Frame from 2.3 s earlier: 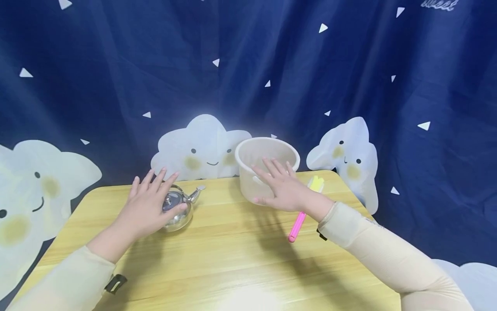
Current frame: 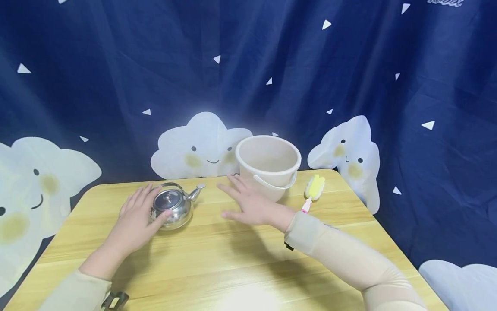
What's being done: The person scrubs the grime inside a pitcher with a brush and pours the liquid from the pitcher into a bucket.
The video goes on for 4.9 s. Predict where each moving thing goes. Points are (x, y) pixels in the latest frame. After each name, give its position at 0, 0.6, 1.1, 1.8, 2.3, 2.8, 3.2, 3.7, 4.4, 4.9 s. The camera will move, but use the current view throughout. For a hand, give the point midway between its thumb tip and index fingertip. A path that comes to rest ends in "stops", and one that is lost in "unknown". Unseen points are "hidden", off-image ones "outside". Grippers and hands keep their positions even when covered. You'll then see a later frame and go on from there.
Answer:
left hand: (163, 199) (155, 195) (148, 193) (145, 195) (144, 194) (142, 194) (140, 193) (142, 195) (146, 196) (146, 196)

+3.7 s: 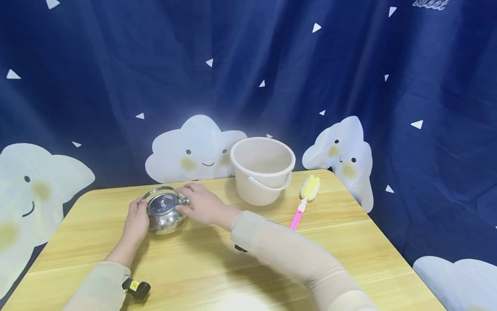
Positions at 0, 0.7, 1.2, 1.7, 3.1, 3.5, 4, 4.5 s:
right hand: (172, 198) (165, 201) (160, 201) (156, 203) (155, 206) (153, 205) (153, 208) (156, 208)

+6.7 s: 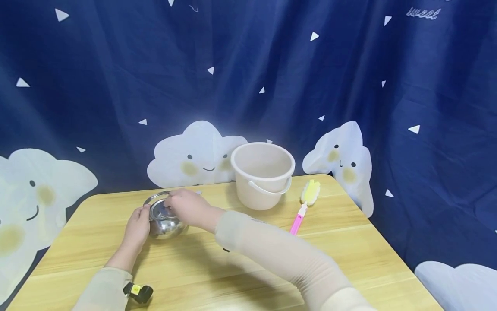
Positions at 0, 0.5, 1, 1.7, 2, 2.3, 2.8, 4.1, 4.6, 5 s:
round steel teapot lid: (167, 209) (173, 211) (182, 213) (193, 216) (200, 220) (205, 220) (212, 220) (235, 225) (242, 227) (247, 228)
right hand: (166, 211) (170, 215) (182, 216) (189, 219) (196, 223) (201, 223) (209, 223) (233, 229) (240, 231) (245, 232)

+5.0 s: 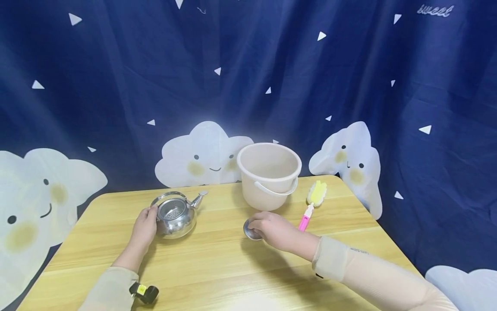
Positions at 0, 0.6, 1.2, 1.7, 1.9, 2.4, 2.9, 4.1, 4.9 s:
round steel teapot lid: (253, 228) (259, 234) (265, 241) (268, 246) (269, 247) (271, 252) stops
right hand: (251, 233) (256, 238) (262, 244) (266, 248) (268, 250) (269, 256) (270, 256) (267, 253) (265, 242)

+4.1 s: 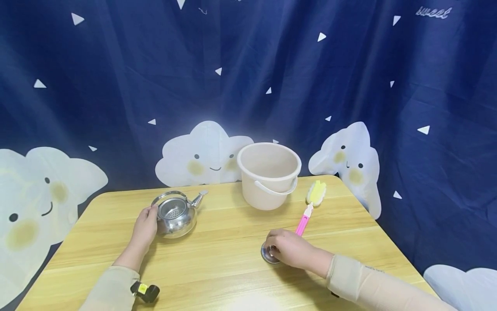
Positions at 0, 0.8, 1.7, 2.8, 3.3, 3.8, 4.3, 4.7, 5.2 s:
right hand: (267, 252) (265, 241) (251, 233) (234, 227) (225, 224) (218, 222) (212, 220) (208, 217) (201, 215)

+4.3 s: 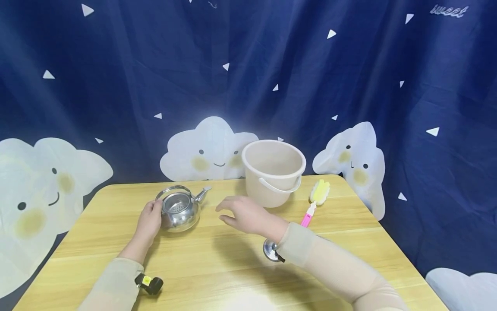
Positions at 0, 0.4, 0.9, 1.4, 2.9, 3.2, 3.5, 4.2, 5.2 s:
right hand: (216, 216) (212, 213) (205, 210) (198, 211) (183, 214) (180, 214) (179, 215) (177, 218) (175, 216)

